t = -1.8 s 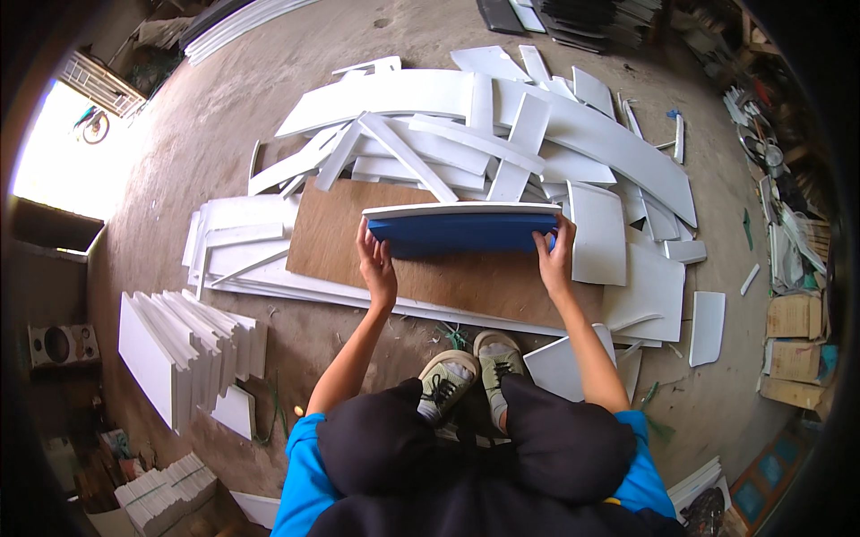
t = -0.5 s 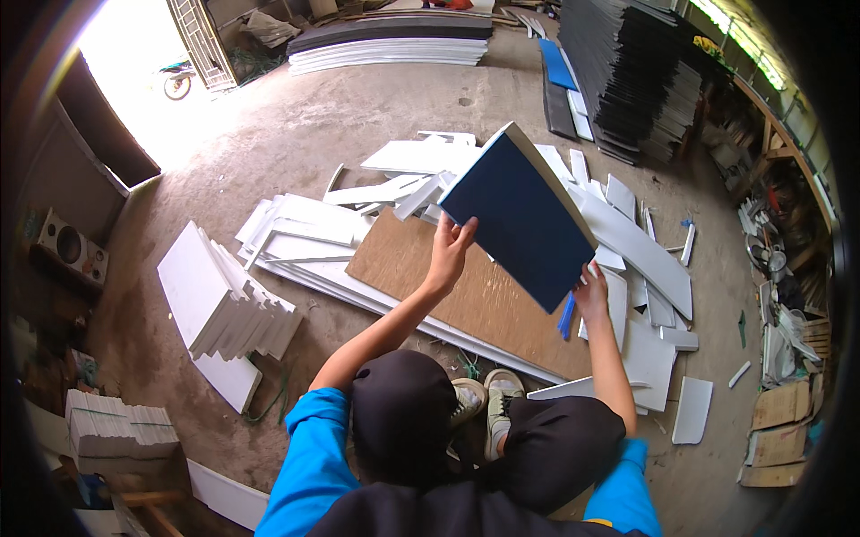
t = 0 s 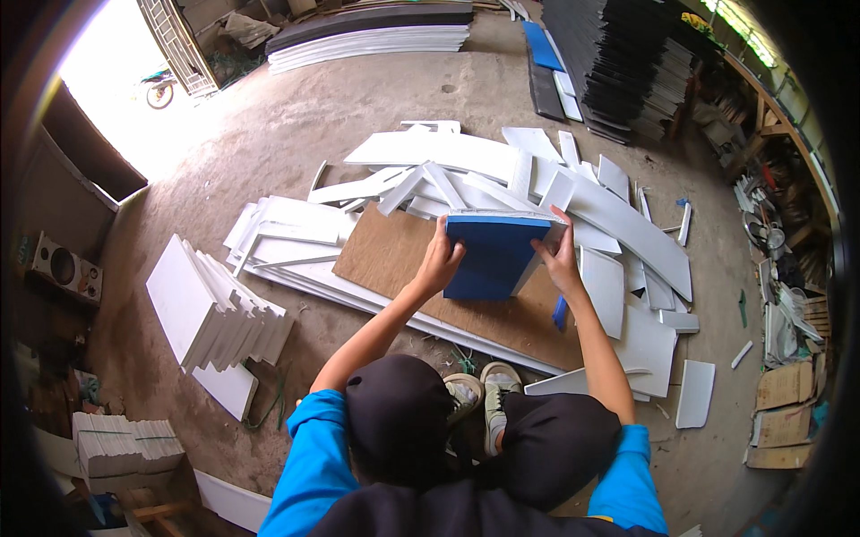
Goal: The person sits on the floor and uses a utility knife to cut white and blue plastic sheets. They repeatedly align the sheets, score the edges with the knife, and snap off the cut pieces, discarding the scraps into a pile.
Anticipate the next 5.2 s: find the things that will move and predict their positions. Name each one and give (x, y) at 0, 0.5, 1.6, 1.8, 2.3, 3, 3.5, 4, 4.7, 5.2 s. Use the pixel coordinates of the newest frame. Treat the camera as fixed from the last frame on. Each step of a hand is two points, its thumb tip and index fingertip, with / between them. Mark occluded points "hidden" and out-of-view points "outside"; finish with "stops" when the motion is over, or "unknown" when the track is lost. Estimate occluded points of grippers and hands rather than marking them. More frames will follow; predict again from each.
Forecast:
blue and white plastic sheet stack: (494, 254) (497, 251) (483, 252) (502, 264) (478, 297) (481, 294) (480, 294) (480, 294) (481, 292) (502, 254)
left hand: (459, 243)/(450, 214) (458, 243)/(450, 206) (485, 249)/(480, 214) (449, 255)/(440, 229) (428, 283)/(412, 265) (426, 294)/(418, 273) (427, 291)/(418, 270) (427, 292)/(418, 270) (422, 284)/(415, 271) (433, 250)/(410, 219)
right hand: (531, 244)/(554, 209) (533, 241)/(551, 219) (537, 244)/(547, 218) (559, 241)/(562, 234) (538, 290)/(558, 273) (539, 301)/(554, 279) (539, 300)/(551, 279) (539, 300)/(549, 281) (542, 284)/(555, 274) (567, 242)/(587, 216)

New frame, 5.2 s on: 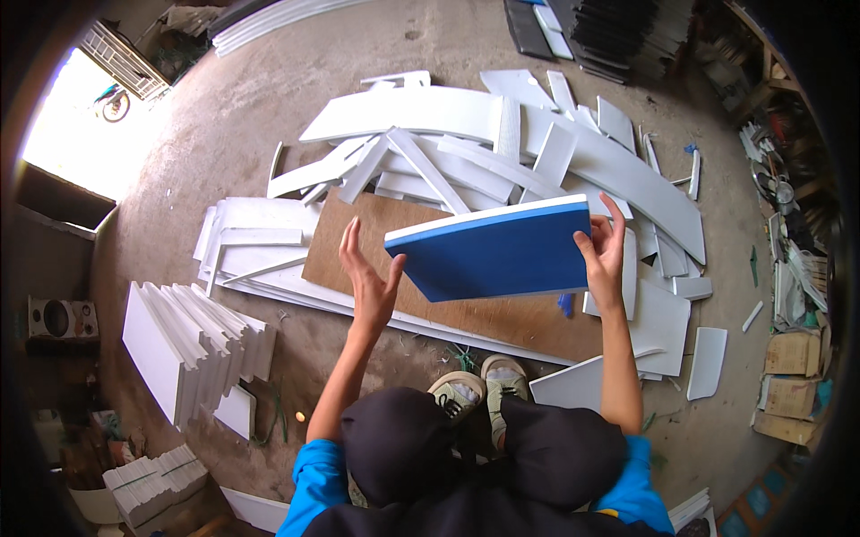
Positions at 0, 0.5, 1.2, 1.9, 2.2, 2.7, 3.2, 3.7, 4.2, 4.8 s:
blue and white plastic sheet stack: (492, 251) (509, 261) (487, 270) (487, 270) (488, 270) (481, 279) (483, 291) (487, 284) (483, 284) (478, 274)
long white plastic strip: (429, 170) (429, 170) (429, 170) (429, 170) (429, 170) (429, 170) (429, 170) (429, 170) (414, 124) (410, 134)
left hand: (404, 253)/(368, 221) (467, 266)/(461, 219) (454, 281)/(444, 256) (456, 327)/(450, 288) (461, 317)/(444, 280) (452, 252)/(429, 222) (453, 263)/(428, 234) (458, 214)/(436, 199) (448, 163)/(439, 155) (466, 274)/(439, 238)
right hand: (575, 232)/(599, 195) (579, 202)/(603, 167) (503, 275)/(521, 244) (503, 274)/(528, 241) (504, 274)/(527, 241) (499, 284)/(521, 248) (500, 294)/(522, 260) (502, 289)/(525, 253) (500, 290)/(525, 252) (493, 279)/(518, 244)

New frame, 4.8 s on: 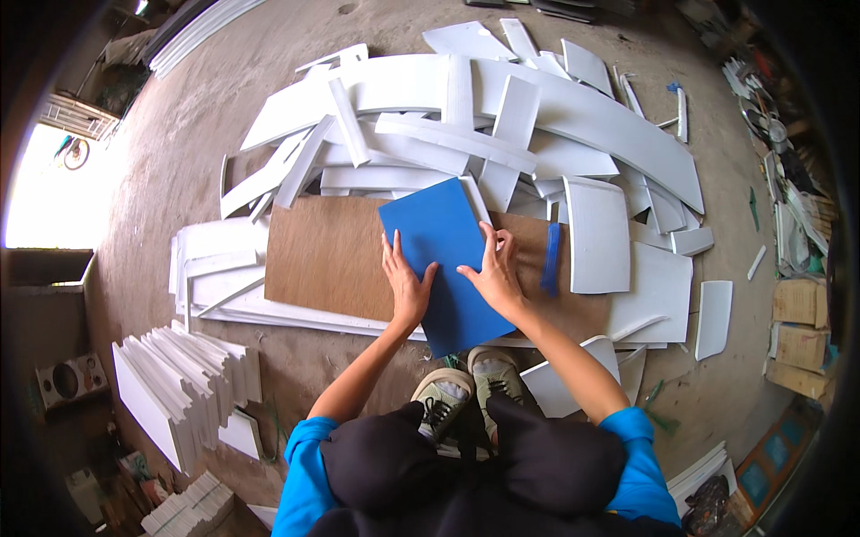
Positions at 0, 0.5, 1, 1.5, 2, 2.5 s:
blue and white plastic sheet stack: (447, 264) (459, 273) (458, 306) (458, 306) (458, 306) (451, 268)
blue utility knife: (551, 255) (549, 242) (564, 306) (488, 372) (493, 347) (521, 234)
left hand: (434, 266)/(395, 234) (427, 249)/(382, 209) (482, 220)/(482, 167) (473, 296)/(485, 267) (455, 250)/(473, 228) (440, 234)/(428, 200)
right hand: (464, 268)/(487, 225) (535, 256)/(556, 227) (562, 313)/(552, 194) (516, 310)/(498, 329) (495, 307)/(478, 293) (511, 223)/(515, 211)

